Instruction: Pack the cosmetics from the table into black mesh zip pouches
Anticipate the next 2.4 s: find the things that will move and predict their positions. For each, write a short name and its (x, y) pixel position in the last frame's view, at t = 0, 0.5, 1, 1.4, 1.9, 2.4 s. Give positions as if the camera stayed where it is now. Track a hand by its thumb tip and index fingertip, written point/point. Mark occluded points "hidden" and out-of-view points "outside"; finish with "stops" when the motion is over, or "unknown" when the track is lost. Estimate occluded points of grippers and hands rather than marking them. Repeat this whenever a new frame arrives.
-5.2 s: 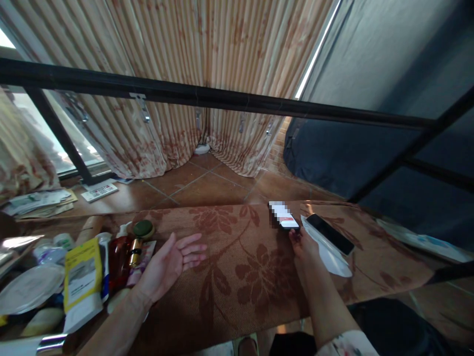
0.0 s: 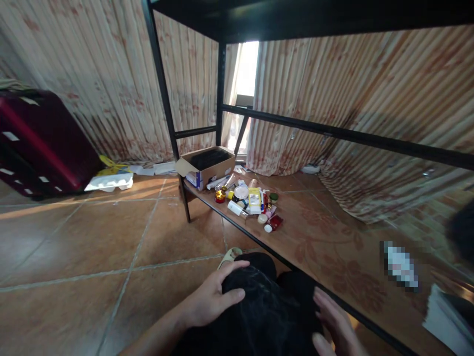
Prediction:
black mesh zip pouch: (268, 309) (265, 317) (265, 308) (272, 311) (279, 320) (278, 312)
left hand: (245, 292)/(250, 264) (241, 304)/(246, 263) (254, 329)/(263, 265) (254, 313)/(271, 290) (265, 324)/(283, 310) (248, 304)/(255, 262)

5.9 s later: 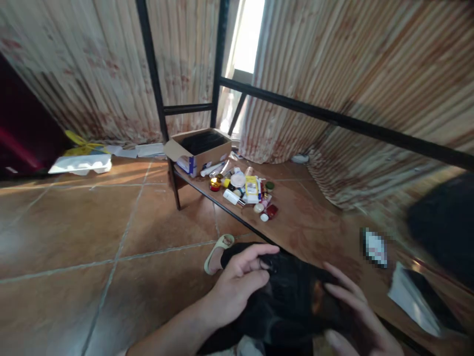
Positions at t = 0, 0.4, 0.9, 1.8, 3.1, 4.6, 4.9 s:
black mesh zip pouch: (295, 297) (302, 290) (291, 275) (292, 275) (289, 304) (278, 301) (275, 303)
left hand: (275, 279)/(280, 255) (291, 301)/(295, 261) (288, 317)/(304, 263) (289, 297)/(283, 248) (275, 308)/(293, 284) (266, 309)/(274, 271) (266, 308)/(275, 271)
right hand: (325, 325)/(321, 296) (308, 307)/(312, 291) (296, 300)/(314, 299) (334, 296)/(328, 292) (296, 318)/(295, 295) (285, 325)/(287, 291) (287, 317)/(279, 296)

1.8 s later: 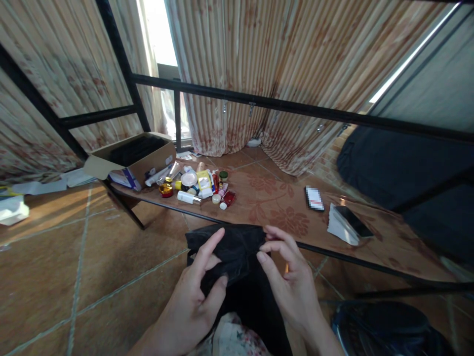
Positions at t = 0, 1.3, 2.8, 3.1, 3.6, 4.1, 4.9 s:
black mesh zip pouch: (228, 253) (230, 279) (224, 281) (222, 284) (222, 286) (223, 292) (222, 278)
left hand: (225, 274)/(218, 232) (219, 289)/(231, 261) (214, 293)/(217, 256) (213, 293)/(218, 256) (223, 280)/(227, 265) (225, 272)/(234, 271) (199, 271)/(205, 262)
right hand: (262, 255)/(260, 254) (240, 288)/(234, 268) (234, 298)/(231, 268) (235, 291)/(227, 275) (233, 284)/(225, 282) (229, 274)/(227, 277) (246, 302)/(246, 246)

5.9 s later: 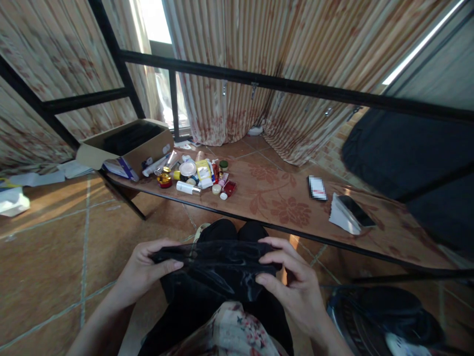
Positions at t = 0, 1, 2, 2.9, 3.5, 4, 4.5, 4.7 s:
black mesh zip pouch: (217, 269) (216, 272) (216, 275) (228, 253) (232, 254) (235, 256) (232, 258) (230, 257)
left hand: (182, 266)/(184, 252) (177, 271)/(177, 260) (185, 265)/(188, 256) (211, 239)/(206, 230) (228, 245)/(219, 228) (238, 271)/(229, 236) stops
right hand: (258, 276)/(260, 268) (251, 280)/(264, 248) (262, 253)/(266, 254) (258, 239)/(251, 239) (256, 238)/(250, 239) (258, 236)/(258, 236) (236, 259)/(238, 238) (238, 258)/(243, 235)

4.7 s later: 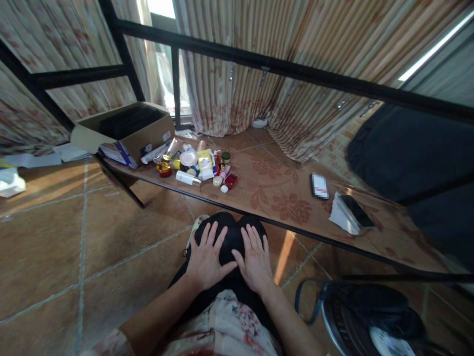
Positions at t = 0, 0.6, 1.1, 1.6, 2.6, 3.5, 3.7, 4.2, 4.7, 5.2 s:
black mesh zip pouch: (228, 249) (235, 251) (234, 251) (233, 251) (234, 249) (229, 249) (229, 251) (230, 245) (230, 239) (230, 238)
left hand: (234, 260)/(227, 228) (231, 255)/(224, 226) (231, 254)/(223, 227) (231, 254)/(223, 226) (230, 256)/(222, 226) (200, 240)/(196, 229) (202, 239)/(199, 230) (196, 242)/(194, 238) (192, 246)/(191, 222) (193, 249)/(180, 210)
right hand: (236, 250)/(243, 229) (256, 254)/(266, 241) (263, 256)/(258, 253) (277, 251)/(267, 246) (259, 229)/(255, 231) (262, 233)/(258, 232) (261, 234)/(258, 232) (267, 248)/(267, 236) (268, 257)/(273, 231) (260, 261)/(277, 223)

